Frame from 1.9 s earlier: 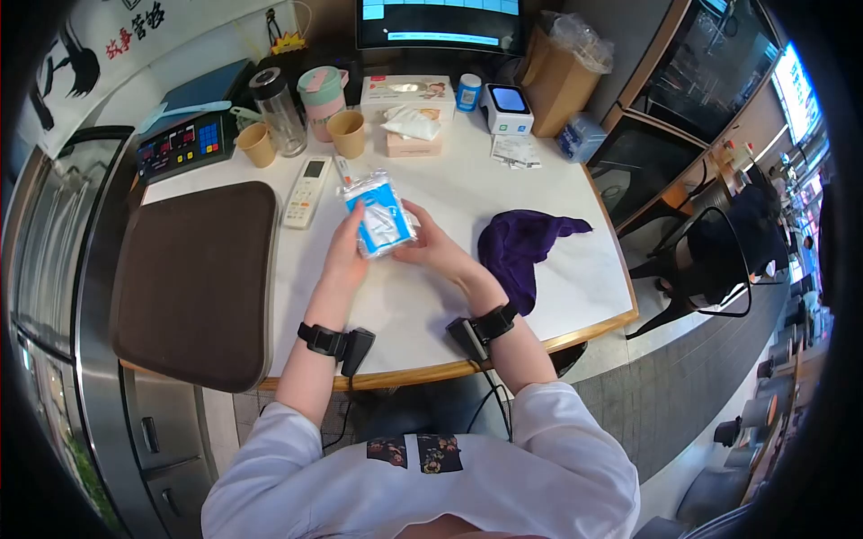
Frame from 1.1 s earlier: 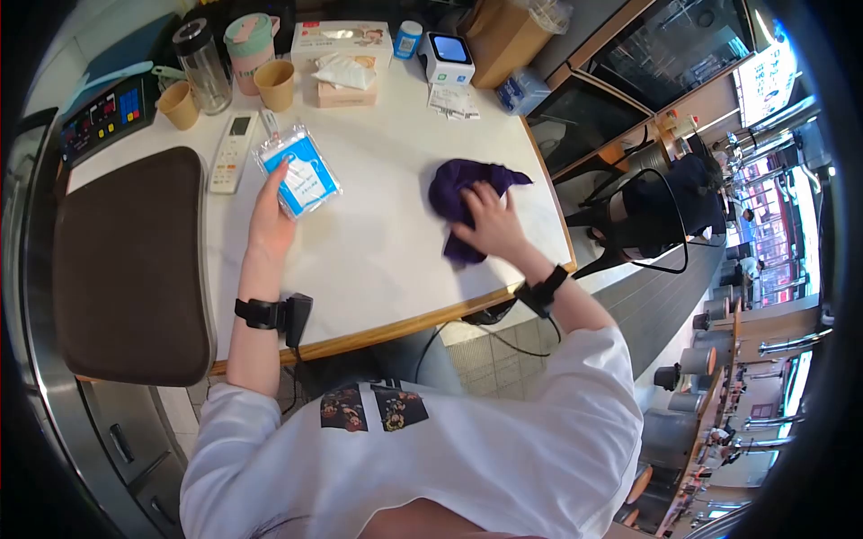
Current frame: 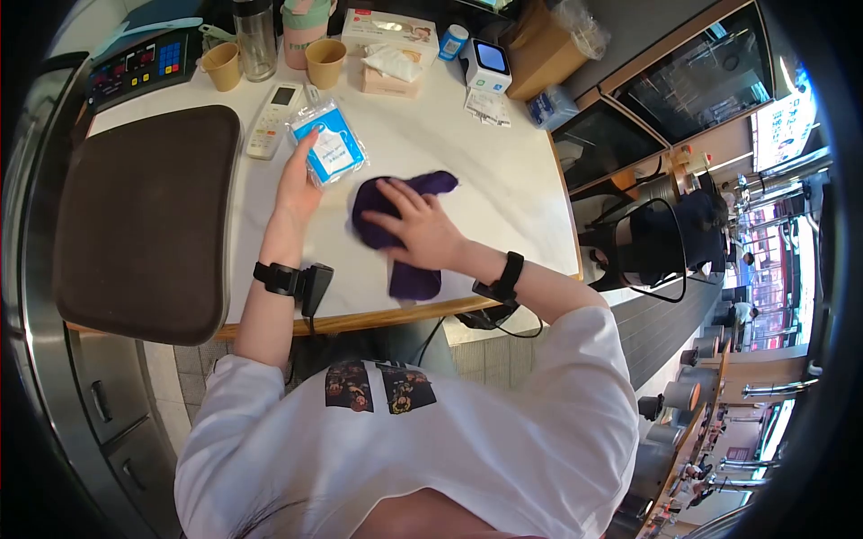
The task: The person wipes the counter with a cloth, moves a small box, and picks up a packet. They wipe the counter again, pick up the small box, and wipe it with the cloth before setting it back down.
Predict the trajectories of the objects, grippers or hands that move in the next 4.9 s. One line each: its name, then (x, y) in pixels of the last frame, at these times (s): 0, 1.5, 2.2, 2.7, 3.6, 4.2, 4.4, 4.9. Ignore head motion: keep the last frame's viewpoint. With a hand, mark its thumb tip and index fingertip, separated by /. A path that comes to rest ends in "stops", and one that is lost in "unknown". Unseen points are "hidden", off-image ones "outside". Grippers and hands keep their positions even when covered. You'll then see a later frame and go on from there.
purple cloth: (396, 225) (432, 94) (422, 127) (431, 200) (437, 218) stops
left hand: (313, 130)/(322, 127) (317, 138)/(325, 136) (327, 137)/(334, 134) (323, 133)/(327, 129) (327, 138)/(336, 138) stops
right hand: (389, 253)/(370, 212) (419, 80)/(438, 68) (415, 128)/(421, 102) (443, 226)/(420, 200) (499, 108)/(504, 108) (495, 100)/(500, 101) (495, 97)/(500, 104) (498, 126)/(499, 101)

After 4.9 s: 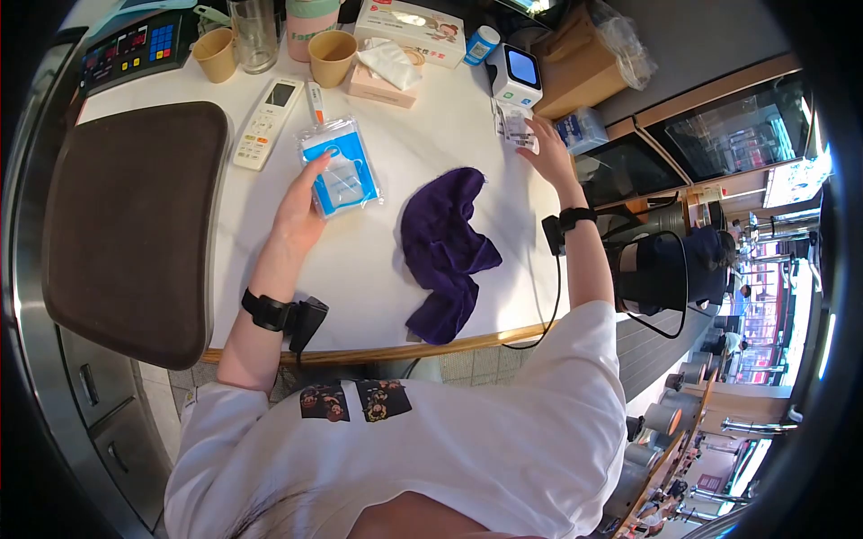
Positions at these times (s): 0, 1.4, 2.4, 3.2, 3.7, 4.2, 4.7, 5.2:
blue and white plastic packet: (340, 168) (340, 169) (370, 189) (546, 169) (399, 203) (365, 179) (359, 171) (359, 171)
small clear plastic box with blue label: (581, 131) (581, 131) (581, 131) (581, 131) (581, 131) (576, 130) (494, 124) (449, 114)
left hand: (322, 155)/(333, 152) (325, 155)/(332, 150) (362, 177)/(373, 173) (356, 170)/(376, 166) (382, 202)/(387, 184) (353, 182)/(355, 163) (349, 177)/(353, 159) (348, 175)/(352, 157)
right hand: (522, 148)/(527, 120) (508, 114)/(511, 108) (387, 225)/(394, 192) (557, 182)/(549, 182) (426, 220)/(418, 208) (578, 135)/(604, 128) (494, 150)/(537, 112) (435, 277)/(442, 230)

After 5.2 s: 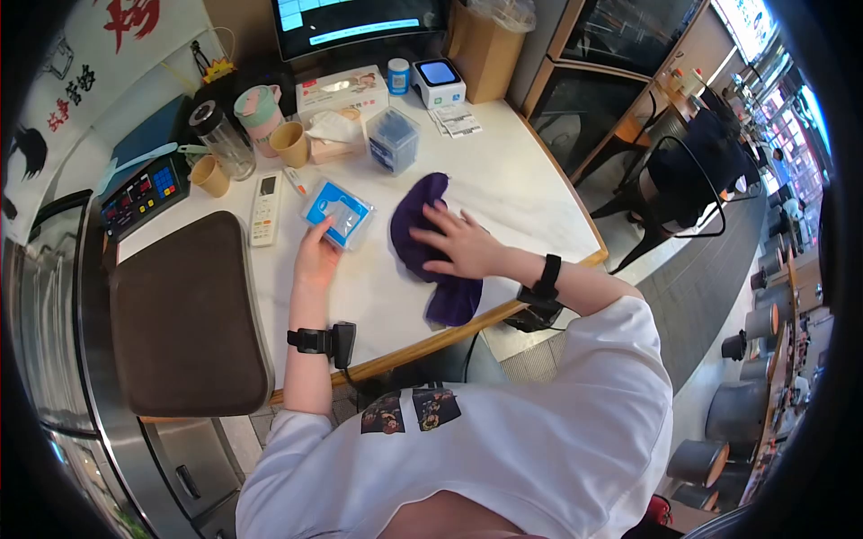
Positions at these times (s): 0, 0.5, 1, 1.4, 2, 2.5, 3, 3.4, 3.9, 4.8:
purple cloth: (431, 249) (496, 225) (509, 170) (511, 184) (510, 248) (487, 203) (488, 168) (492, 189) (501, 191) (506, 187)
blue and white plastic packet: (337, 213) (333, 218) (336, 221) (340, 223) (318, 218) (324, 219) (324, 218) (330, 219) (345, 225) (337, 217)
left hand: (328, 218)/(330, 206) (324, 222)/(322, 211) (325, 223)/(325, 213) (330, 225)/(329, 213) (312, 218)/(322, 213) (344, 218)/(343, 213) (332, 229)/(326, 219) (317, 222)/(326, 214) (334, 228)/(339, 221) (327, 222)/(327, 212)
right hand: (429, 267)/(419, 229) (522, 171)/(526, 161) (502, 116)/(502, 104) (530, 182)/(509, 164) (507, 219)/(517, 191) (492, 148)/(497, 135) (495, 122)/(495, 119) (504, 158)/(503, 156) (506, 140)/(506, 133) (515, 154)/(514, 148)

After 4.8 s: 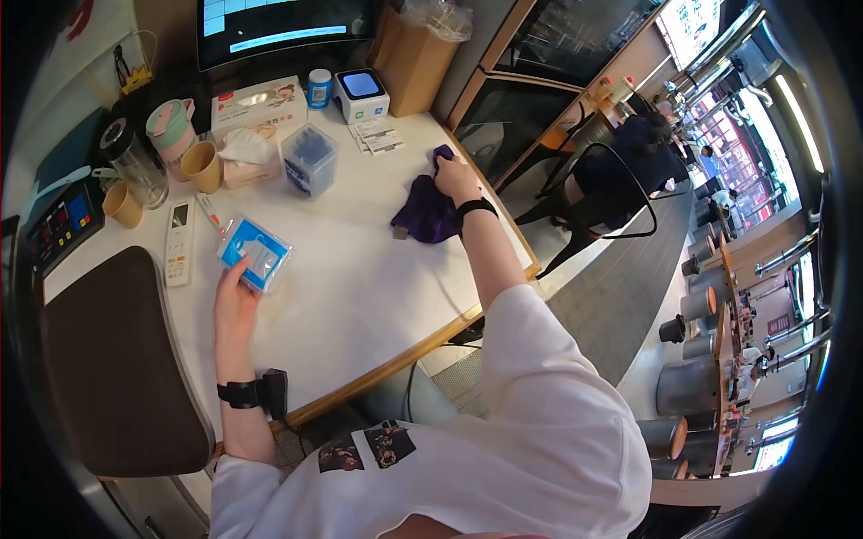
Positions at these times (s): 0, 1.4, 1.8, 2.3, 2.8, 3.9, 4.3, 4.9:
right hand: (440, 170)/(439, 164) (423, 168)/(407, 147) (419, 133)/(410, 122) (420, 131)/(406, 120) (416, 152)/(401, 136) (445, 194)/(429, 171) (432, 140)/(427, 125) (430, 161)/(412, 142)

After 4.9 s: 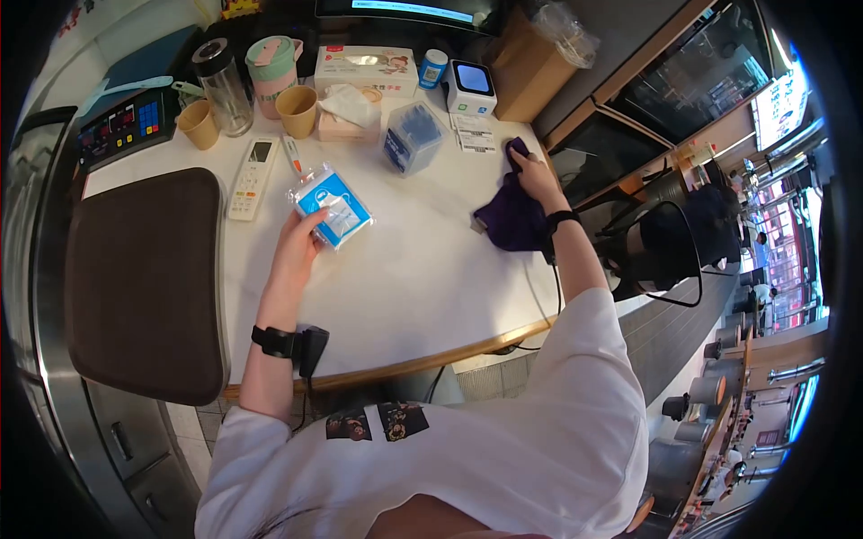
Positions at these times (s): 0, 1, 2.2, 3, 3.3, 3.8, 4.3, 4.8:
purple cloth: (514, 209) (458, 244) (450, 228) (450, 228) (450, 228) (445, 238) (533, 265) (515, 280)
small clear plastic box with blue label: (413, 137) (413, 137) (413, 137) (537, 136) (518, 129) (525, 132) stops
right hand: (522, 173)/(509, 149) (416, 178)/(404, 157) (442, 106)/(447, 91) (560, 134)/(552, 138) (537, 126)/(555, 130) (434, 243)/(425, 213) (546, 267)/(563, 248) (530, 257)/(538, 228)

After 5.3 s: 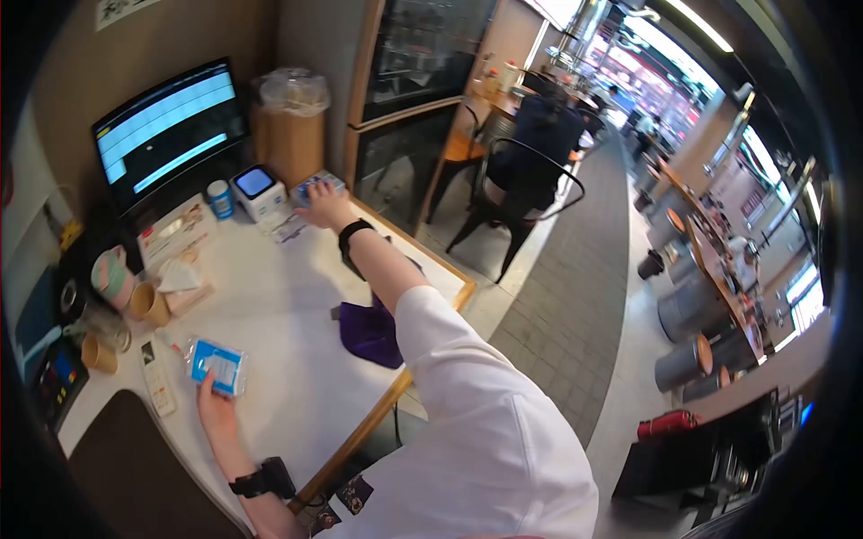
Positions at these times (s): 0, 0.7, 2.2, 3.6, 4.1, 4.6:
blue and white plastic packet: (216, 367) (227, 373) (321, 195) (323, 187) (329, 195) (325, 199)
small clear plastic box with blue label: (318, 190) (270, 339) (250, 354) stops
left hand: (208, 373)/(209, 363) (212, 379)/(211, 360) (179, 379)/(193, 356) (183, 379)/(195, 358) stops
right hand: (297, 212)/(311, 184) (269, 356)/(265, 322) (324, 192)/(326, 193) (305, 193)/(337, 174) (313, 208)/(330, 171) (330, 183)/(335, 190)

